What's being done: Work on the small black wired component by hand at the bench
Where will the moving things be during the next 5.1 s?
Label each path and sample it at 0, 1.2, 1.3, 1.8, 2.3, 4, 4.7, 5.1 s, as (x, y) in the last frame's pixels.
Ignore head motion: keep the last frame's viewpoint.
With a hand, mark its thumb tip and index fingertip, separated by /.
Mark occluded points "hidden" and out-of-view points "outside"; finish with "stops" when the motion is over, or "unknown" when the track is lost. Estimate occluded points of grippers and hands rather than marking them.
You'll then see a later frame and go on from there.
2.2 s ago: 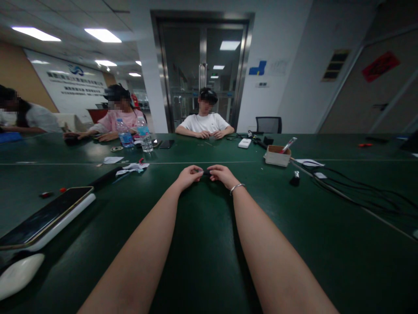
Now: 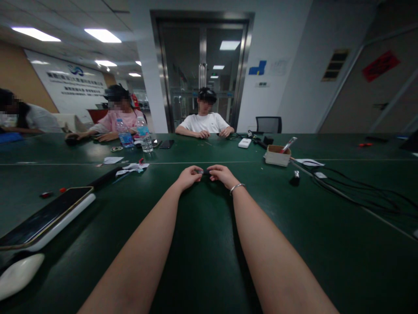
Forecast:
small black component with metal tip: (205, 174) (205, 174) (205, 174) (205, 174) (203, 173) (140, 187) (124, 191) (127, 190)
small black component with metal tip: (295, 179) (295, 179) (295, 179) (295, 179) (295, 179) (280, 179) (203, 175) (205, 174)
left hand: (204, 175)/(203, 171) (203, 172)/(202, 170) (203, 171)/(202, 169) (203, 171)/(201, 173) (203, 172)/(202, 171) (144, 179)/(143, 179) (125, 185)/(125, 184) (134, 180)/(133, 173)
right hand: (210, 173)/(207, 170) (209, 173)/(207, 170) (210, 173)/(207, 170) (210, 173)/(207, 170) (206, 175)/(206, 171) (275, 175)/(276, 175) (201, 173)/(201, 175) (204, 173)/(204, 175)

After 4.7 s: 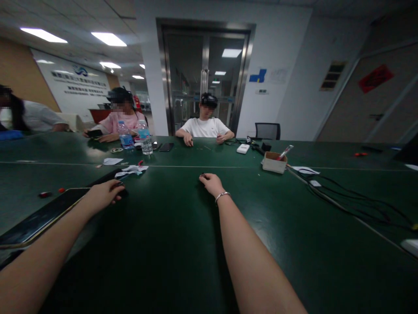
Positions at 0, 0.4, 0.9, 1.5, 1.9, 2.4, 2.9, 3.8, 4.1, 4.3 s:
left hand: (124, 187)/(124, 186) (133, 182)/(133, 175) (171, 170)/(167, 167) (203, 177)/(206, 174) (198, 175)/(199, 172) (199, 173)/(200, 180) (197, 171)/(198, 178) (200, 175)/(200, 175) (200, 175)/(198, 179) (200, 175)/(198, 180)
right hand: (199, 177)/(199, 179) (202, 177)/(202, 179) (202, 177)/(203, 178) (199, 182)/(201, 181) (201, 181)/(199, 176) (204, 176)/(204, 172) (204, 172)/(204, 172) (205, 169)/(207, 174) (205, 172)/(205, 173) (205, 172)/(205, 173)

